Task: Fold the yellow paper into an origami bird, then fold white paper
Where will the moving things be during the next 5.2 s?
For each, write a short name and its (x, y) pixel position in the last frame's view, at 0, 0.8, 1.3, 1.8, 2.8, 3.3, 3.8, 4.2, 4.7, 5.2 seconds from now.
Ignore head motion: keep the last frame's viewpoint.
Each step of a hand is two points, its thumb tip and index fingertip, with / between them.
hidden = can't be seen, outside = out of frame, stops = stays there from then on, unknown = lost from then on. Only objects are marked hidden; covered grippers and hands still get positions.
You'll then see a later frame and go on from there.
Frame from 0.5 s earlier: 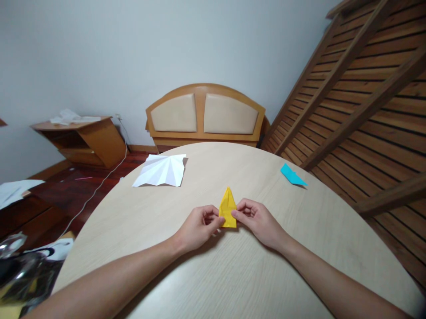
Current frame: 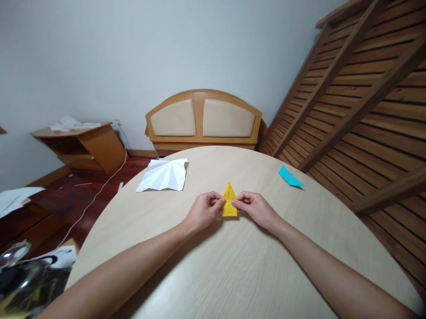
yellow origami paper: (230, 201) (233, 214) (234, 218) (233, 212) (227, 194) (227, 192) (227, 192) (226, 193) (228, 199) (228, 202)
left hand: (229, 201)/(226, 205) (234, 213)/(229, 217) (233, 217)/(230, 220) (231, 212)/(229, 215) (228, 206)/(226, 201) (225, 202)/(224, 199) (227, 202)/(224, 198) (227, 202)/(224, 198) (227, 202)/(224, 201) (227, 203)/(224, 205)
right hand: (229, 204)/(233, 208) (231, 205)/(232, 206) (232, 205)/(232, 207) (236, 198)/(233, 198) (228, 211)/(230, 199) (233, 205)/(231, 200) (230, 208)/(230, 203) (232, 205)/(229, 204) (231, 203)/(233, 200) (231, 204)/(234, 203)

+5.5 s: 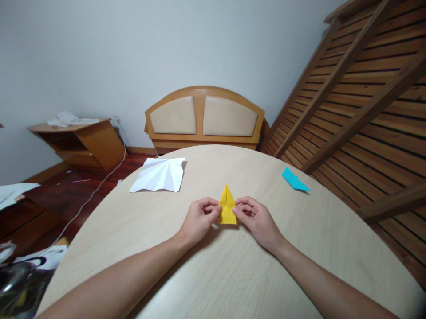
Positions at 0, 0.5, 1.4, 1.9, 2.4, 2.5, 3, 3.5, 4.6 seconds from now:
yellow origami paper: (227, 206) (228, 207) (230, 208) (230, 208) (230, 212) (230, 213) (233, 219) (229, 227) (229, 227)
left hand: (227, 207)/(223, 210) (227, 208)/(224, 199) (227, 213)/(226, 209) (227, 209)/(220, 205) (229, 213)/(225, 209) (229, 213)/(226, 209) (222, 214)/(228, 215) (216, 229)/(226, 227) (223, 231)/(224, 229)
right hand: (231, 209)/(233, 205) (232, 209)/(233, 207) (235, 211)/(232, 212) (232, 211)/(237, 207) (232, 213)/(237, 209) (231, 214)/(235, 208) (239, 215)/(232, 217) (240, 226)/(227, 225) (234, 228)/(229, 231)

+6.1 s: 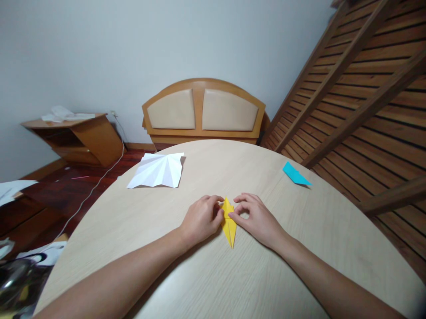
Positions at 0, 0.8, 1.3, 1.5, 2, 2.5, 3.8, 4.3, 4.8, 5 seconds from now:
yellow origami paper: (229, 222) (229, 223) (229, 213) (230, 212) (228, 216) (229, 218) (229, 214) (228, 207) stops
left hand: (221, 211)/(223, 203) (222, 212)/(223, 206) (225, 211)/(222, 205) (226, 210)/(224, 201) (229, 207)/(227, 204) (233, 210)/(227, 208) (232, 211)/(225, 206) (226, 204)/(221, 200) (223, 207)/(220, 205) (224, 207)/(222, 207)
right hand: (230, 213)/(236, 217) (230, 215)/(231, 208) (229, 211)/(234, 207) (229, 210)/(233, 204) (229, 208)/(231, 198) (229, 211)/(231, 200) (229, 210)/(231, 197) (235, 206)/(236, 206) stops

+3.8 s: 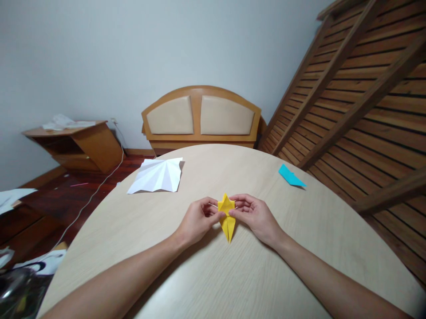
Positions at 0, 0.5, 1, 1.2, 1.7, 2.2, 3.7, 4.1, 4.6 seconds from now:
yellow origami paper: (227, 216) (225, 209) (225, 208) (225, 207) (226, 209) (227, 204) (226, 204) (226, 211) (227, 214)
left hand: (229, 213)/(223, 209) (224, 206)/(219, 202) (220, 209)/(217, 207) (221, 210)/(219, 209) (222, 209)/(218, 205) (220, 209)/(219, 211) (223, 207)/(220, 207) (227, 211)/(222, 212) (227, 209)/(225, 208)
right hand: (227, 212)/(228, 200) (231, 208)/(233, 208) (233, 208)/(233, 210) (234, 209)/(234, 211) (230, 209)/(227, 207) (230, 207)/(228, 202) (230, 208)/(230, 202) (228, 209)/(228, 205) (227, 209)/(227, 207)

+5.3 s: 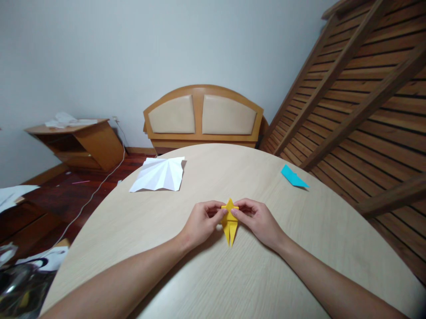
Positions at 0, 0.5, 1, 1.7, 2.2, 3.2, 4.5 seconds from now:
yellow origami paper: (230, 222) (229, 219) (228, 215) (231, 212) (229, 210) (233, 204) (231, 201)
left hand: (232, 210)/(233, 211) (230, 207)/(228, 208) (229, 206)/(225, 206) (226, 208)/(223, 206) (227, 210)/(226, 212) (227, 206)/(221, 206) (231, 212)/(225, 198)
right hand: (229, 210)/(228, 211) (228, 212)/(226, 207) (229, 212)/(227, 207) (229, 212)/(228, 207) (232, 211)/(230, 208) (232, 210)/(237, 194) (229, 216)/(230, 200)

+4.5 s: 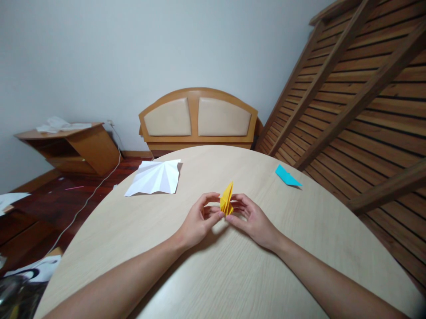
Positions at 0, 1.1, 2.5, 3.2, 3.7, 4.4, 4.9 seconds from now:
yellow origami paper: (227, 202) (226, 211) (226, 210) (226, 206) (225, 205) (226, 206) (229, 211)
left hand: (226, 212)/(221, 198) (214, 214)/(224, 215) (221, 220)/(221, 200) (218, 208)/(214, 197) (220, 210)/(219, 209) (219, 210)/(218, 209) (220, 213)/(221, 214)
right hand: (225, 216)/(226, 201) (239, 213)/(230, 209) (232, 202)/(232, 194) (229, 210)/(231, 193) (229, 212)/(231, 196) (234, 209)/(230, 194) (238, 201)/(233, 201)

